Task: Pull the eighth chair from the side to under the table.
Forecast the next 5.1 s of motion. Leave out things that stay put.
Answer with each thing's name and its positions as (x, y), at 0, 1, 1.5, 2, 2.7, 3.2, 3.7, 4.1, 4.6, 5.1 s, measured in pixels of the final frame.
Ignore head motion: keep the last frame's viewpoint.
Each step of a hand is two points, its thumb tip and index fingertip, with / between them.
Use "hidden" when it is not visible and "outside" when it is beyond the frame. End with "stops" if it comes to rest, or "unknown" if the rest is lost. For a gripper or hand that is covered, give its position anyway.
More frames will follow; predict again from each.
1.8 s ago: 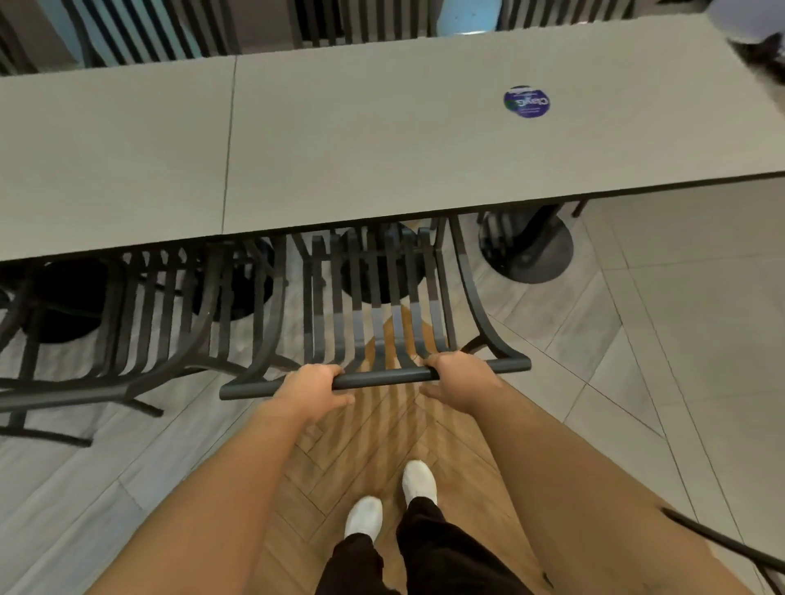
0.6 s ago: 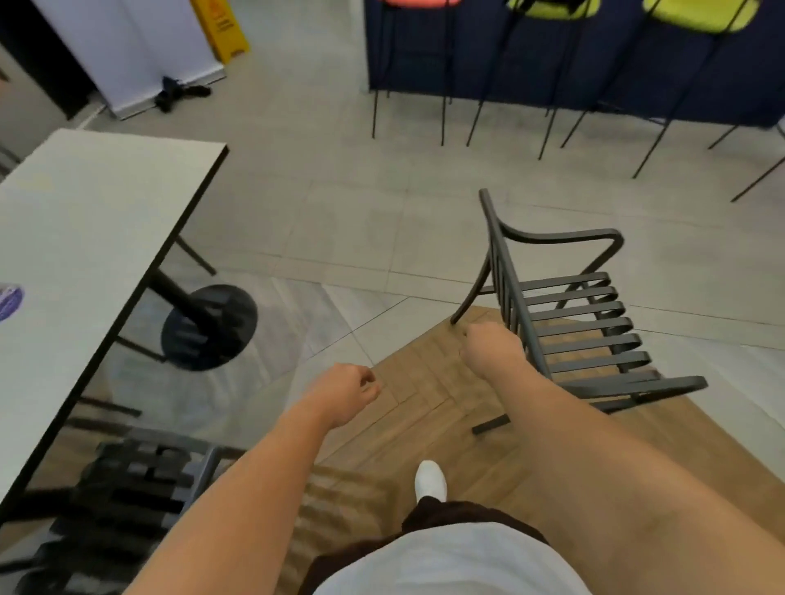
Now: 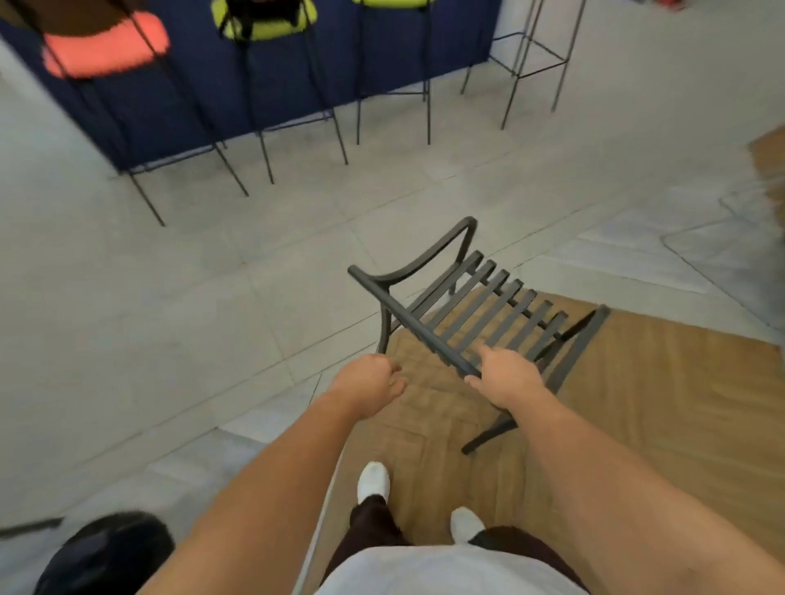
dark gray slatted armchair: (478, 321) (468, 304) (470, 310) (477, 324) (444, 317) (437, 326) (431, 339) (445, 349) (431, 379) (368, 420)
left hand: (402, 373)/(393, 371) (402, 318)/(409, 312) (404, 321)/(407, 321) (427, 366)/(440, 359) (444, 379)/(451, 365) (486, 391)/(479, 367) (520, 374)/(501, 359) (557, 343)/(532, 336) (553, 352)/(519, 343) (482, 395)/(454, 388)
right hand: (465, 373)/(480, 352) (463, 378)/(470, 371) (469, 380)/(471, 369) (524, 393)/(509, 387) (534, 346)/(509, 345) (537, 321)/(517, 332) (525, 294)/(512, 310) (526, 273)/(518, 289) (491, 284)/(487, 302) (431, 320)/(429, 338)

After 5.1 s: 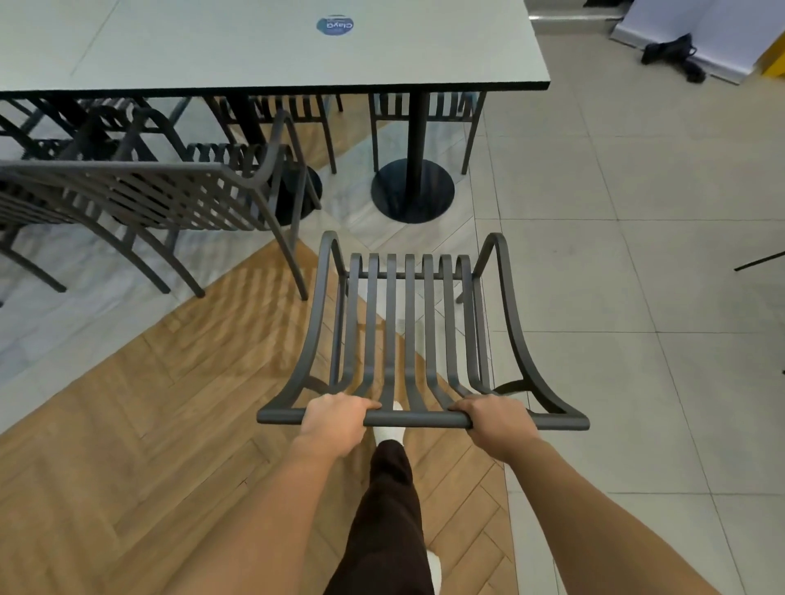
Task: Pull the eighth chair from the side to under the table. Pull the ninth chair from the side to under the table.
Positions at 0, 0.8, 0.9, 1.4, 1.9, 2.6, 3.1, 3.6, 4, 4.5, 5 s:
dark gray slatted armchair: (411, 337) (405, 253) (404, 246) (405, 209) (406, 204) (392, 201) stops
left hand: (355, 415)/(380, 395) (360, 256)/(379, 247) (358, 243)/(378, 236) (360, 183)/(382, 181) (391, 181)/(380, 178) (490, 130)/(477, 142) (605, 74)/(587, 85) (605, 14)/(593, 27) outside outside outside
right hand: (465, 419)/(447, 407) (448, 257)/(431, 251) (448, 244)/(431, 239) (446, 193)/(434, 193) (435, 188)/(431, 185) (544, 121)/(550, 145) (658, 82)/(658, 98) (641, 9)/(639, 22) outside outside outside

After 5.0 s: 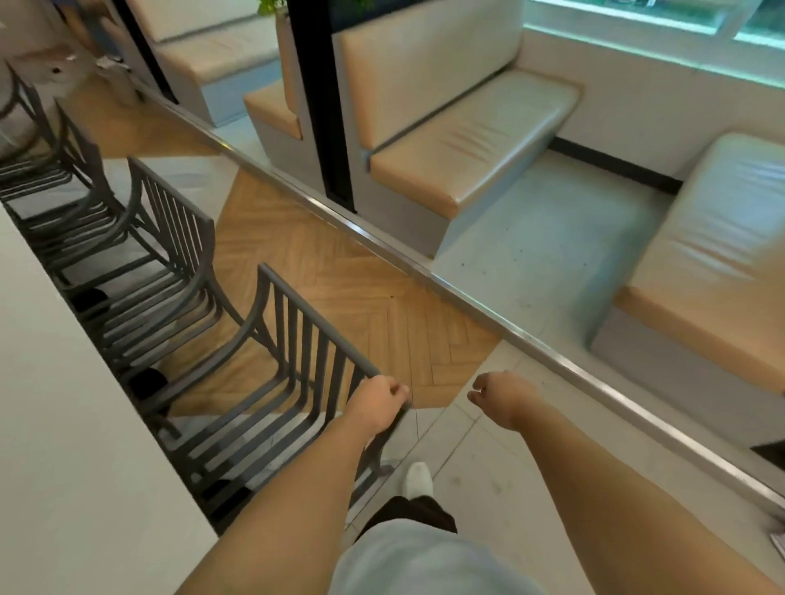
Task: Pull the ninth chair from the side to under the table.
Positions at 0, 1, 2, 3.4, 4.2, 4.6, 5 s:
dark gray slatted armchair: (280, 411) (280, 411) (283, 411) (274, 398) (255, 415) (255, 415) (250, 425)
left hand: (405, 386)/(403, 396) (346, 353)/(356, 361) (345, 354)/(358, 373) (340, 344)/(326, 355) (309, 368)/(300, 379) (289, 328)/(279, 369) (235, 309)/(240, 327)
right hand: (470, 392)/(477, 389) (364, 290)/(366, 293) (310, 324)/(301, 327) (290, 294)/(285, 308) (255, 313)/(251, 329) (268, 309)/(248, 327) (214, 276)/(214, 281)

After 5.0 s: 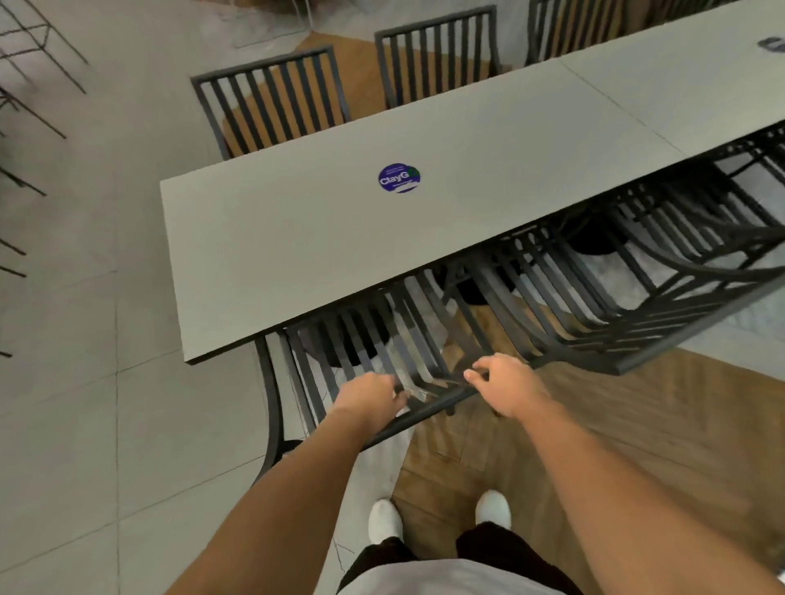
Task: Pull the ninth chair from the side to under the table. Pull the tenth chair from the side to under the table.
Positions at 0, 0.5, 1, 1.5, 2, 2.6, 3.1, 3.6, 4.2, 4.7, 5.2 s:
dark gray slatted armchair: (583, 294) (583, 294) (583, 294) (569, 302) (565, 299) (573, 296) (573, 287) (580, 283) (594, 264) stops
left hand: (408, 388)/(396, 388) (582, 355)/(556, 363) (674, 329)/(649, 341) (674, 315)/(652, 327) (693, 344)/(659, 333) (655, 330)/(646, 323) (637, 305)/(632, 301) (688, 294)/(639, 292) (782, 209)/(757, 220) outside outside
right hand: (467, 369)/(475, 368) (659, 368)/(655, 363) (746, 327)/(741, 303) (736, 308)/(718, 282) (762, 310)/(746, 298) (747, 292)/(747, 284) (725, 270)/(725, 262) (732, 272)/(723, 260) outside outside outside

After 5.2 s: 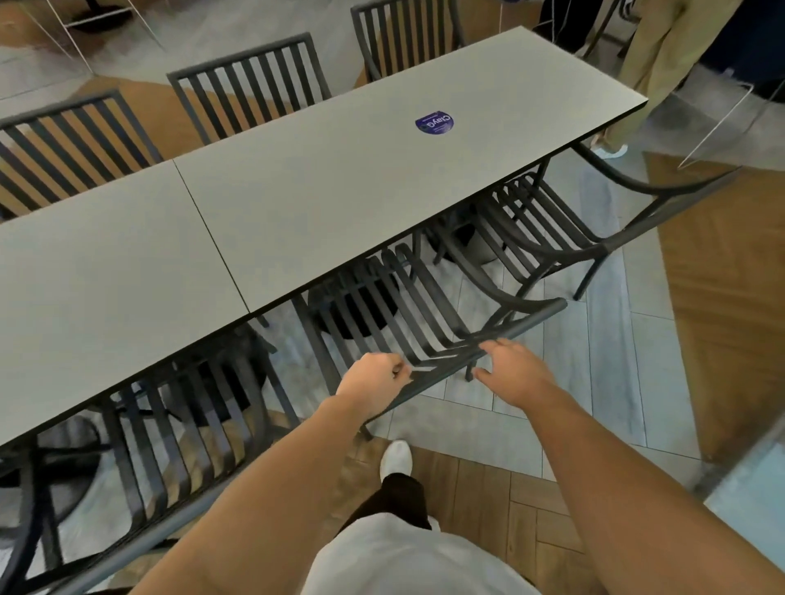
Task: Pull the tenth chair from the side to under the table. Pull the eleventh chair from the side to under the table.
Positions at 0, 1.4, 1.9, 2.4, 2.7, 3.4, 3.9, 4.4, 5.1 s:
dark gray slatted armchair: (405, 325) (405, 341) (407, 332) (408, 333) (405, 332) (396, 328) stops
left hand: (406, 365)/(402, 374) (404, 395)/(402, 377) (398, 373)/(397, 362) (439, 364)/(405, 345) (443, 356)/(424, 347) (453, 314)/(427, 320) (569, 244)/(551, 253) (638, 205)/(620, 216) (670, 222)/(626, 228)
right hand: (475, 364)/(483, 339) (498, 346)/(498, 334) (492, 327)/(494, 319) (494, 333)/(494, 322) (497, 324)/(495, 317) (492, 304)/(495, 290) (620, 213)/(622, 220) (682, 195)/(678, 193) (707, 203)/(694, 196)

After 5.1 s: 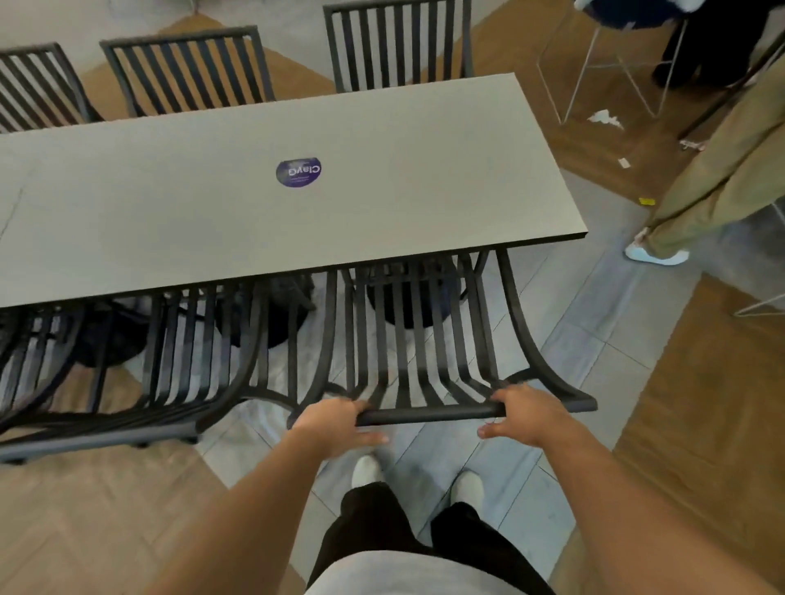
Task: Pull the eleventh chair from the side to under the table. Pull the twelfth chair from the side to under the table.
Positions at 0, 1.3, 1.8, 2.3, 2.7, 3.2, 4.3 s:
dark gray slatted armchair: (423, 343) (439, 338) stops
left hand: (384, 432)/(366, 403) (406, 408)/(388, 391) (406, 406)/(388, 393) (447, 358)/(421, 356) (518, 305)/(502, 314) (591, 229)/(579, 247) (523, 14)/(517, 32)
right hand: (476, 429)/(495, 404) (504, 397)/(519, 386) (509, 394)/(518, 383) (511, 351)/(527, 344) (594, 280)/(595, 277) (635, 203)/(630, 204) (546, 1)/(545, 10)

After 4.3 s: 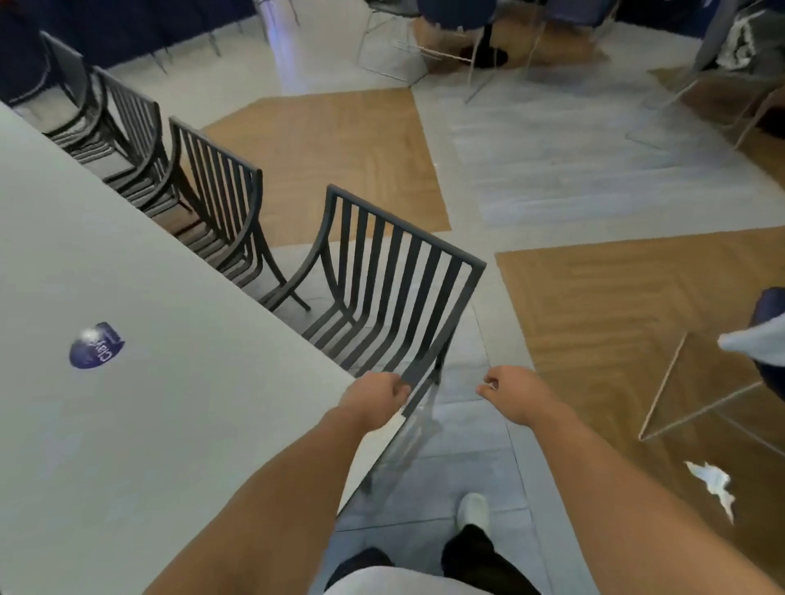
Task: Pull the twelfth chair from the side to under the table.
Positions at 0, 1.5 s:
left hand: (406, 386)/(400, 394) (410, 196)/(423, 202)
right hand: (479, 384)/(490, 385) (418, 170)/(415, 175)

